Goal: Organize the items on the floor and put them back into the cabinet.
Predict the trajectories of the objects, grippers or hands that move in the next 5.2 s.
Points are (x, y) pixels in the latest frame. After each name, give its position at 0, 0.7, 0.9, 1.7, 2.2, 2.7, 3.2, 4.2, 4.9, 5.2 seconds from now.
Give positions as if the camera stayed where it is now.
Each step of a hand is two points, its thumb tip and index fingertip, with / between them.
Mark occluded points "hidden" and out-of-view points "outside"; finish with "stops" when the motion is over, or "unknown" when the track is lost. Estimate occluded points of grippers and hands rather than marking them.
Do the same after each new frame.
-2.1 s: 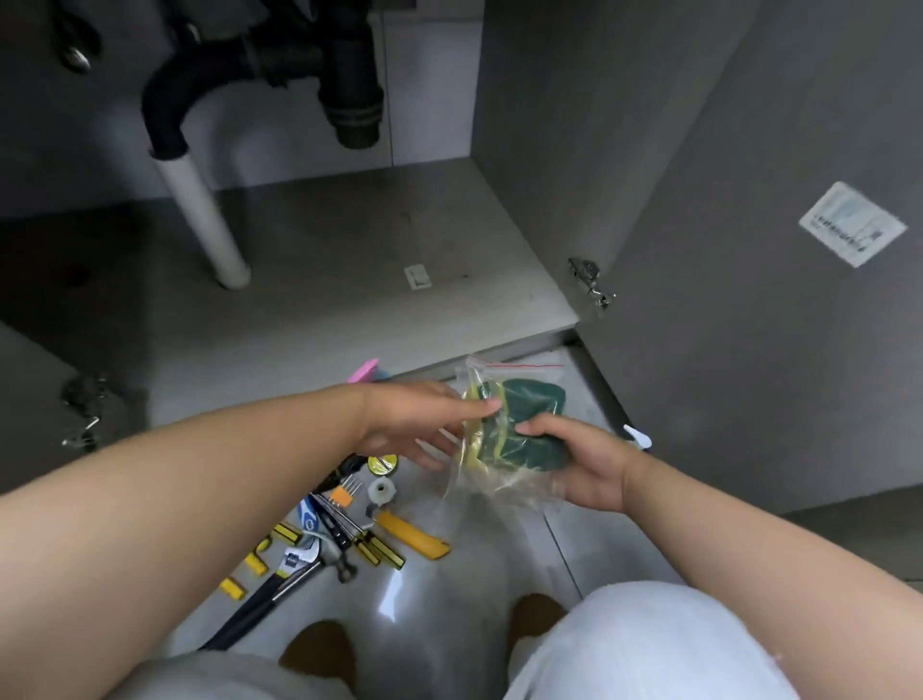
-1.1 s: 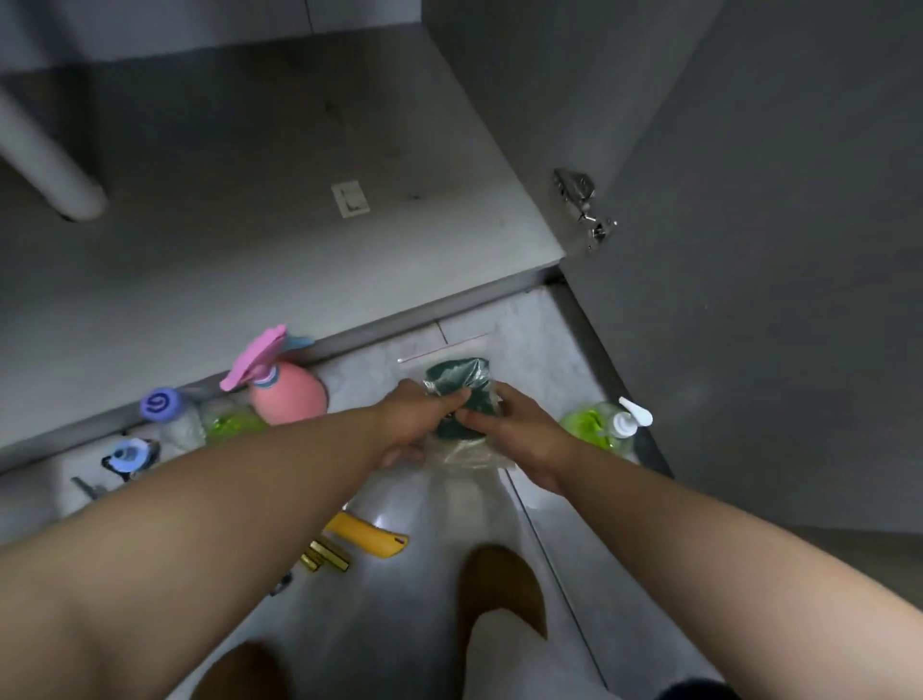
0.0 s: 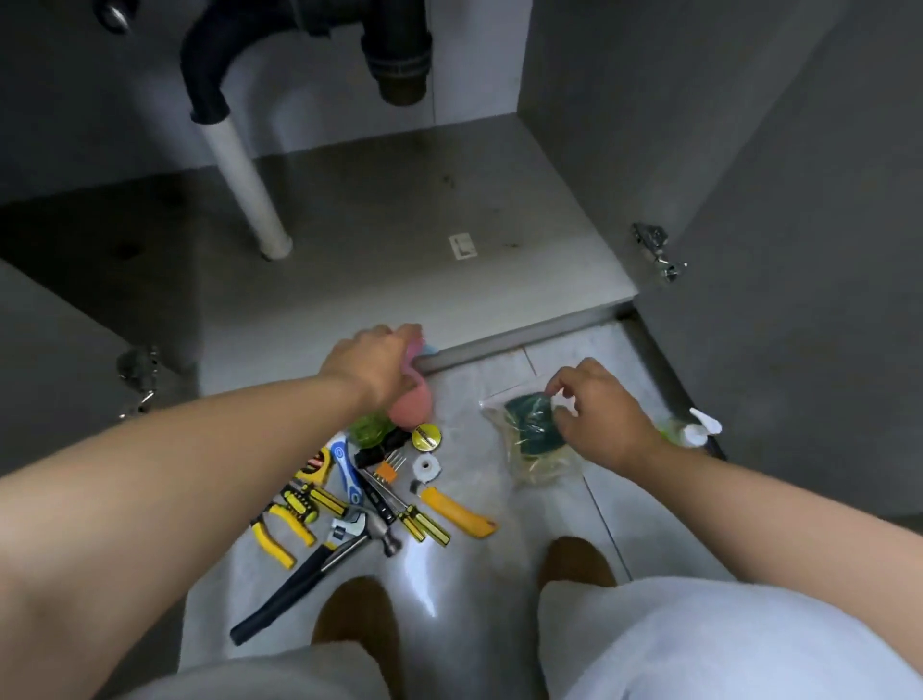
clear bag of green and yellow sponges: (531, 430) (534, 429) (534, 429) (534, 429) (534, 429) (534, 429) (534, 429) (559, 379) (581, 346) (577, 351)
pink spray bottle: (410, 395) (502, 339) (535, 327) (561, 351) (593, 375) (592, 377) (636, 361) stops
green soap pump bottle: (681, 434) (657, 435) (639, 399) (609, 330) (615, 325) stops
left hand: (417, 376)/(413, 332) (512, 284)/(506, 292) (543, 279)/(543, 281) (576, 306)/(588, 291) (619, 326)/(629, 312) (610, 329)/(614, 311) (526, 359)/(535, 360) (551, 379)/(548, 376) (573, 351)/(575, 337) (566, 365)/(555, 355)
right hand: (553, 409)/(545, 394) (694, 420)/(680, 413) (679, 373)/(663, 368) (643, 304)/(629, 297) (602, 378)/(607, 344) (628, 345)/(641, 359) (671, 345)/(666, 363) (570, 388)/(571, 398) (597, 359)/(582, 370) (601, 364)/(591, 380)

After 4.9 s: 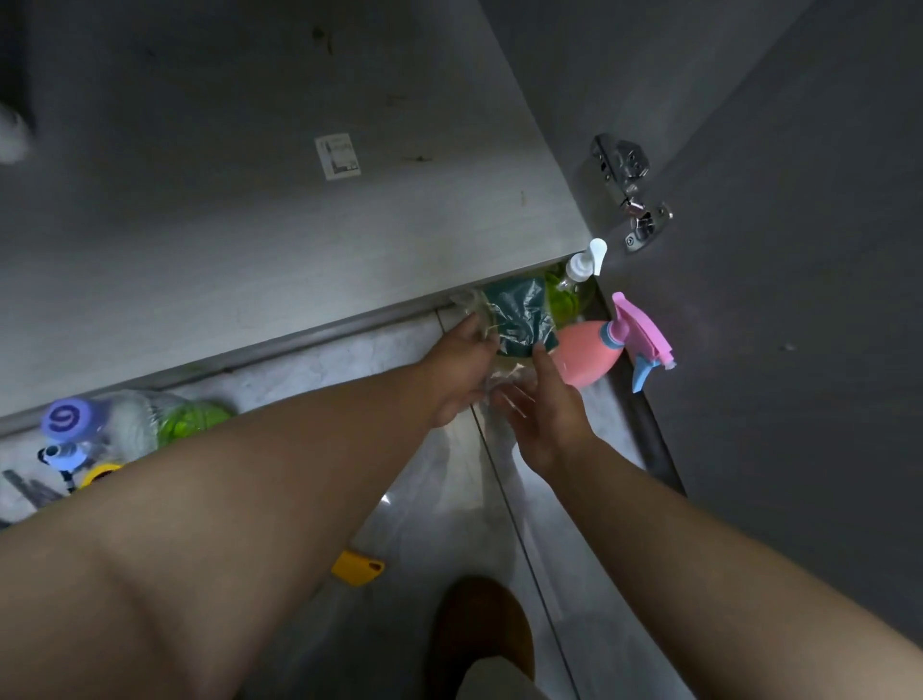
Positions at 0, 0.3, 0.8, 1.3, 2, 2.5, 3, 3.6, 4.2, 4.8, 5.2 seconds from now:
clear bottle with purple cap and green liquid: (141, 424) (141, 424) (141, 424) (122, 455) (473, 446) (615, 434) (622, 419) stops
small black bundled roll: (241, 448) (241, 448) (241, 448) (241, 448) hidden hidden hidden (246, 449) (263, 443) (413, 432) (413, 449)
tape roll with yellow label: (293, 452) (293, 452) (293, 452) (293, 452) (293, 452) (293, 452) (293, 452) (293, 452) (335, 461) (532, 451) (541, 406)
left hand: (498, 334)/(503, 310) (485, 355)/(474, 334) (221, 405)/(245, 389) (114, 426)/(107, 398) (398, 441)/(398, 436) (449, 452)/(452, 454) (311, 451)/(319, 453) (202, 490)/(219, 444) (231, 466)/(236, 449) (390, 446)/(396, 444) (389, 465)/(389, 455)
right hand: (530, 345)/(510, 357) (535, 355)/(520, 373) (351, 488)/(347, 519) (252, 512)/(268, 452) (446, 473)/(490, 417) (587, 445)/(643, 436) (490, 497)/(498, 505) (334, 513)/(312, 462) (337, 478)/(311, 439) (531, 475)/(528, 436) (529, 457)/(543, 404)

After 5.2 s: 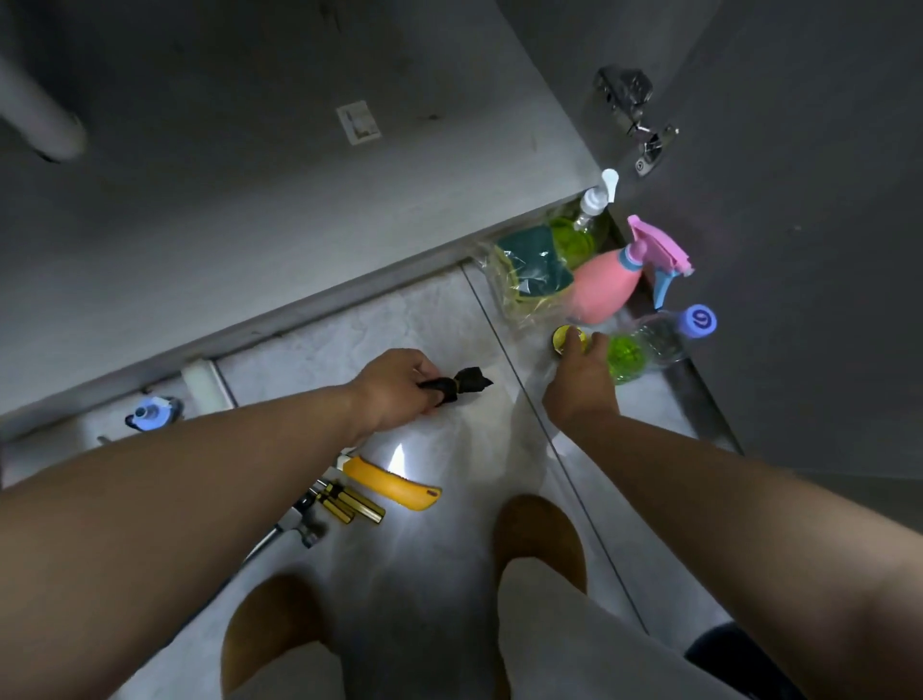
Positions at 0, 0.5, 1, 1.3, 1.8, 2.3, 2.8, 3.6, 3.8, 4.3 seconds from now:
small black bundled roll: (456, 384) (482, 369) (547, 356) (542, 357) (528, 350) stops
yellow utility knife: (389, 483) (389, 483) (389, 483) (389, 483) (389, 483) (385, 480) (454, 361) (422, 343) stops
white round plastic fitting: (346, 435) (346, 435) (346, 435) (346, 435) (346, 435) (346, 435) (346, 435) (345, 436) (345, 444) (406, 364)
blue round plastic fitting: (151, 414) (151, 414) (151, 414) (151, 414) (151, 414) (151, 414) (151, 414) (158, 414) (158, 418) (180, 409)
left hand: (438, 395)/(437, 387) (480, 418)/(472, 416) (431, 416)/(431, 416) (412, 417)/(416, 420) (255, 436)/(262, 428) (222, 448)/(219, 417) (231, 445)/(230, 412) (159, 428)/(161, 397) (155, 418)/(151, 409) (179, 412)/(165, 415)
right hand: (562, 385)/(570, 336) (461, 390)/(462, 403) (556, 384)/(572, 366) (554, 395)/(562, 374) (412, 493)/(413, 459) (406, 509)/(397, 467) (464, 397)/(482, 381) (352, 453)/(325, 420) (345, 449)/(324, 436) (404, 368)/(404, 357)

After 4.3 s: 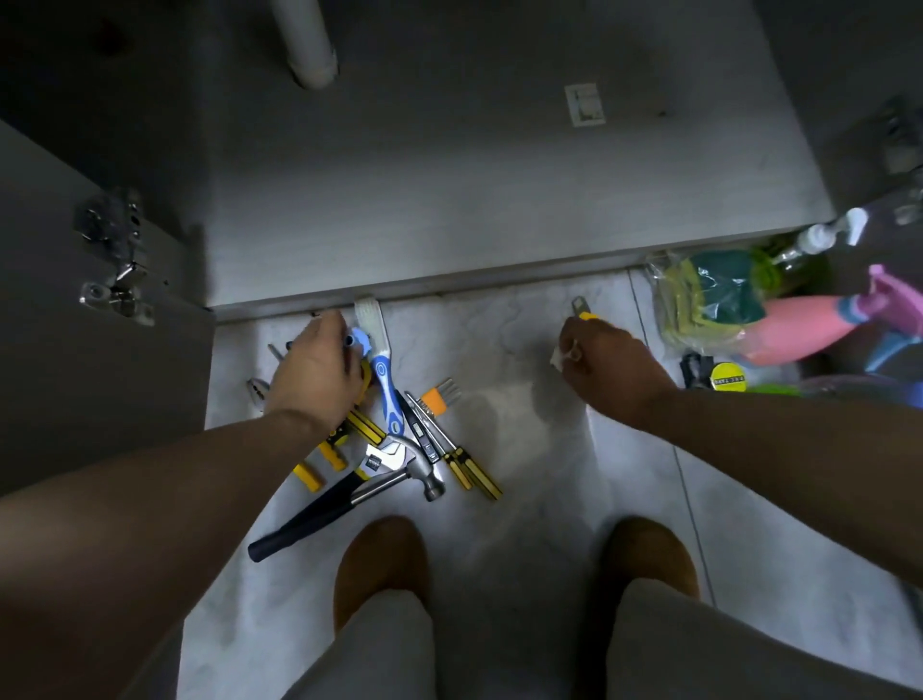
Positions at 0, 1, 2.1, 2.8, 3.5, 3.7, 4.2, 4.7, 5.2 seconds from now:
yellow utility knife: (587, 318) (587, 318) (587, 318) (527, 362) (480, 397) stops
white round plastic fitting: (562, 355) (624, 303) (619, 309) stops
blue round plastic fitting: (358, 341) (555, 356) (629, 347) stops
blue and white scrub brush: (381, 364) (381, 364) (381, 364) (389, 373) (391, 358) (462, 367) (873, 506) (842, 549) (837, 499)
left hand: (356, 343)/(346, 342) (562, 361)/(550, 346) (533, 373)/(543, 357) (395, 345)/(350, 316) (396, 331)/(388, 341) (454, 340)/(453, 339) (832, 373)/(760, 371) (722, 441)/(707, 428) (666, 442)/(660, 437)
right hand: (568, 360)/(570, 348) (615, 351)/(601, 321) (645, 347)/(652, 333) (544, 410)/(518, 371) (505, 411)/(494, 380) (505, 384)/(496, 386) (722, 486)/(743, 501) (750, 521)/(747, 538) (739, 491)/(738, 493)

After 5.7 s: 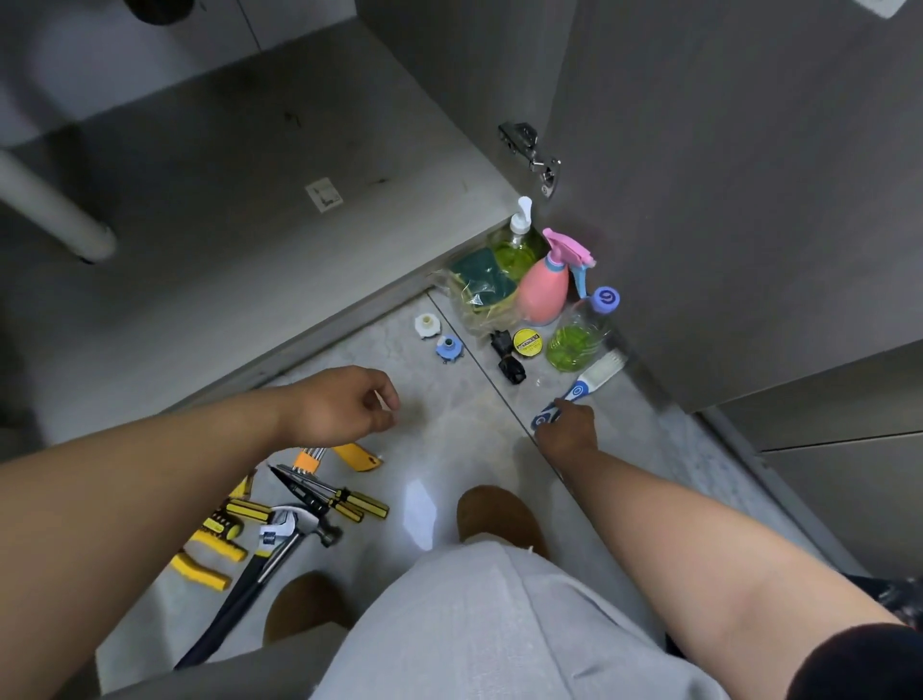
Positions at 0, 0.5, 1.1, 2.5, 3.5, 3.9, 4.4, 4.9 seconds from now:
blue and white scrub brush: (580, 388) (602, 394) stops
claw hammer with black handle: (261, 582) (261, 582) (258, 575) (339, 465) (271, 484) (196, 512) (178, 526) (175, 531)
yellow and black pliers: (202, 554) (202, 554) (202, 554) (188, 515) (197, 493) stops
screwdriver with black and yellow dotted grip: (219, 524) (219, 524) (219, 524) (186, 484) (231, 465) (252, 457) stops
left hand: (397, 413)/(399, 407) (233, 467)/(241, 461) (266, 588)/(240, 529) (222, 482)/(167, 476) (254, 465)/(267, 452) (196, 492)/(181, 484) (179, 515)/(174, 504) (184, 541)/(162, 519)
right hand: (539, 423)/(555, 406) (390, 431)/(385, 422) (346, 498)/(340, 496) (330, 470)/(324, 471) (268, 477)/(255, 478) (307, 490)/(296, 503) (377, 507)/(332, 502) (375, 497)/(333, 494)

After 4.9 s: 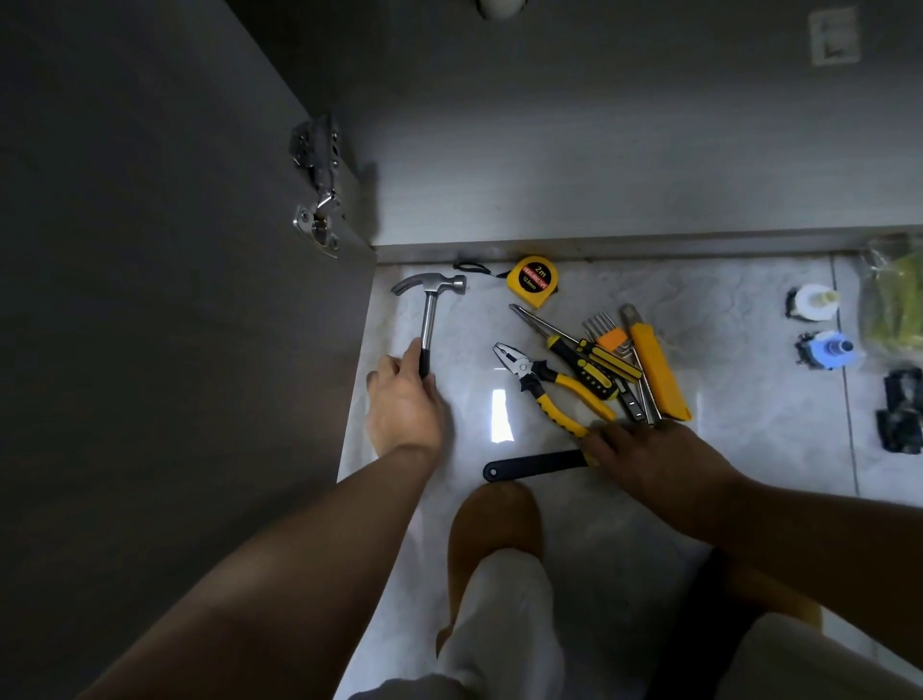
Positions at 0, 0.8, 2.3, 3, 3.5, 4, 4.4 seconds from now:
claw hammer with black handle: (424, 361) (415, 339) (414, 342) stops
adjustable wrench: (555, 462) (559, 461) (453, 343) (450, 348) (455, 335) (441, 337) (441, 340)
yellow and black pliers: (545, 385) (545, 385) (545, 385) (531, 375) (531, 375) (498, 351) (489, 348)
left hand: (428, 376)/(418, 342) (429, 363)/(412, 331) (454, 369)/(446, 339) (410, 367)/(404, 336) (448, 381)/(455, 328) (446, 380)/(436, 326) (490, 383)/(473, 338)
right hand: (632, 465)/(586, 429) (623, 490)/(598, 445) (598, 422)/(584, 406) (574, 427)/(564, 370) (551, 424)/(563, 375) (489, 407)/(526, 355) (501, 401)/(514, 345)

